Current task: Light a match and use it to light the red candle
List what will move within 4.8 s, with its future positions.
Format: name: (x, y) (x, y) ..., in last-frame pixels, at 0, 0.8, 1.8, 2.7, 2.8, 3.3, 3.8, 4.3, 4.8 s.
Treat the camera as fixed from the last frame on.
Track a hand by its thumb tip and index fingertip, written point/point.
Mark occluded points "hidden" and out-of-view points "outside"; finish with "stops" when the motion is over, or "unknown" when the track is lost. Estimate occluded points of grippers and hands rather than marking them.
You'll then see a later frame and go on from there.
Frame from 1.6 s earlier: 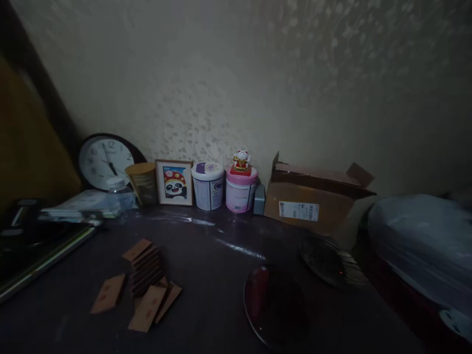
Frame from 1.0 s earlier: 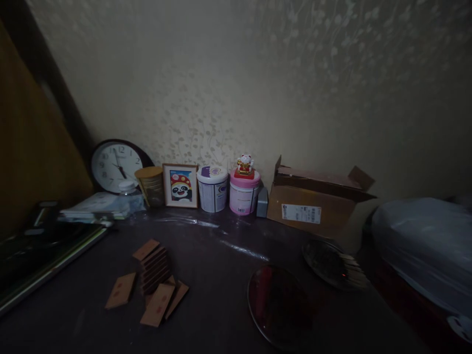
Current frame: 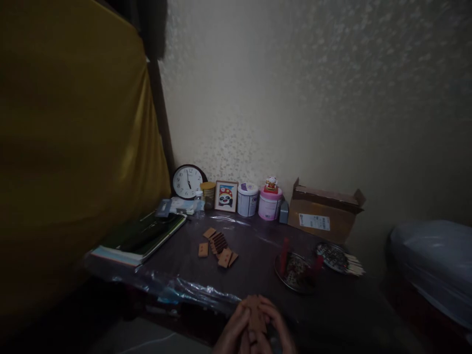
small brown matchbox: (255, 315) (252, 312) (253, 316) (262, 341) (261, 342) (253, 346) (255, 353) (254, 351) (255, 348)
left hand: (246, 309)/(254, 304) (246, 306)/(254, 299) (246, 310)/(255, 303) (253, 327)/(269, 328) (253, 326)/(268, 328) (251, 326)/(266, 329) (257, 331)/(265, 330) (257, 333)/(259, 319) (257, 334)/(260, 312)

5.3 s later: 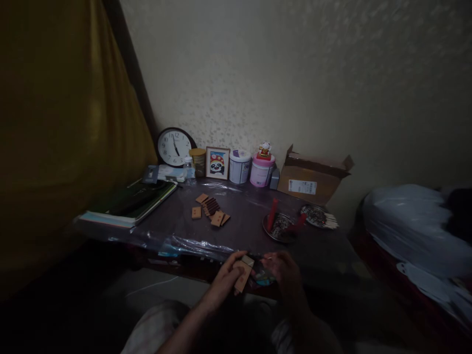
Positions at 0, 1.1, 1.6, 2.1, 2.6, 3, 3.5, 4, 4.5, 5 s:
small brown matchbox: (243, 274) (240, 265) (246, 263) (250, 260) stops
left hand: (244, 267)/(245, 253) (240, 258)/(241, 250) (240, 254)/(244, 253) (246, 267)/(247, 252) (248, 269)/(249, 256) (248, 270)/(250, 258) (245, 265)/(245, 255) (245, 265)/(245, 256) (246, 265)/(246, 256) (245, 261)/(245, 257)
right hand: (270, 254)/(271, 259) (244, 276)/(249, 253) (251, 270)/(254, 253) (256, 266)/(257, 251) (255, 267)/(257, 252) (256, 267)/(257, 252) (263, 263)/(263, 252) (265, 266)/(265, 253) (270, 256)/(265, 253) (261, 258)/(258, 255)

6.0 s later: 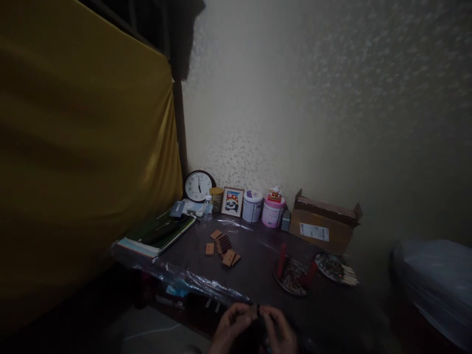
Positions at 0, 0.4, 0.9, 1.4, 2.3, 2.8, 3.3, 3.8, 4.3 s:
small brown matchbox: (252, 313) (251, 319) (248, 323) (250, 325) (251, 323) (251, 321) (251, 316) (251, 311) (248, 308)
wooden matchstick: hidden hidden hidden hidden hidden hidden (259, 315) (260, 312) (276, 296)
left hand: (250, 318)/(251, 315) (246, 327)/(248, 323) (244, 334)/(246, 327) (245, 333)/(246, 327) (245, 332)/(247, 325) (245, 329)/(246, 322) (243, 323)/(246, 316) (243, 316)/(246, 308) (244, 313)/(246, 306)
right hand: (265, 314)/(262, 310) (264, 320)/(259, 317) (259, 330)/(255, 326) unknown

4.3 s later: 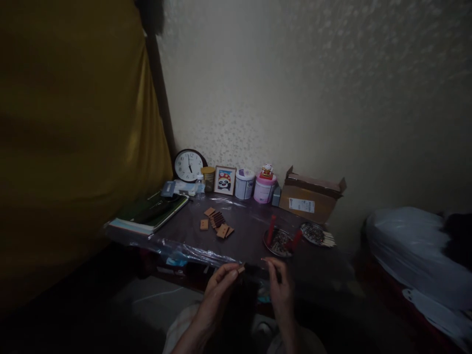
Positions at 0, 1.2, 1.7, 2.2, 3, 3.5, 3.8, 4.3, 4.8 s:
small brown matchbox: (240, 270) (219, 279) stops
wooden matchstick: (265, 260) (276, 253) (279, 245) (282, 241) (283, 236) (284, 227) (283, 223) (284, 218) (287, 215)
left hand: (236, 274)/(238, 269) (211, 279)/(215, 272) (207, 283)/(213, 275) stops
right hand: (270, 266)/(267, 263) (288, 254)/(292, 247) (293, 247)/(297, 240) (290, 242)/(288, 243) (290, 236)/(289, 236) (291, 230)/(291, 231) (291, 225)/(292, 227) (292, 223)/(293, 223) (292, 218)/(294, 219)

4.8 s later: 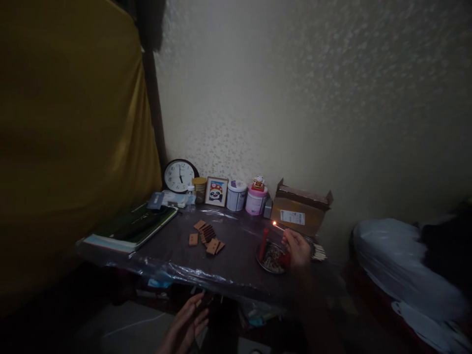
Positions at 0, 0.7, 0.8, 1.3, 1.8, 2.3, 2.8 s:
right hand: (284, 231)/(286, 232) (278, 231)/(278, 234) stops

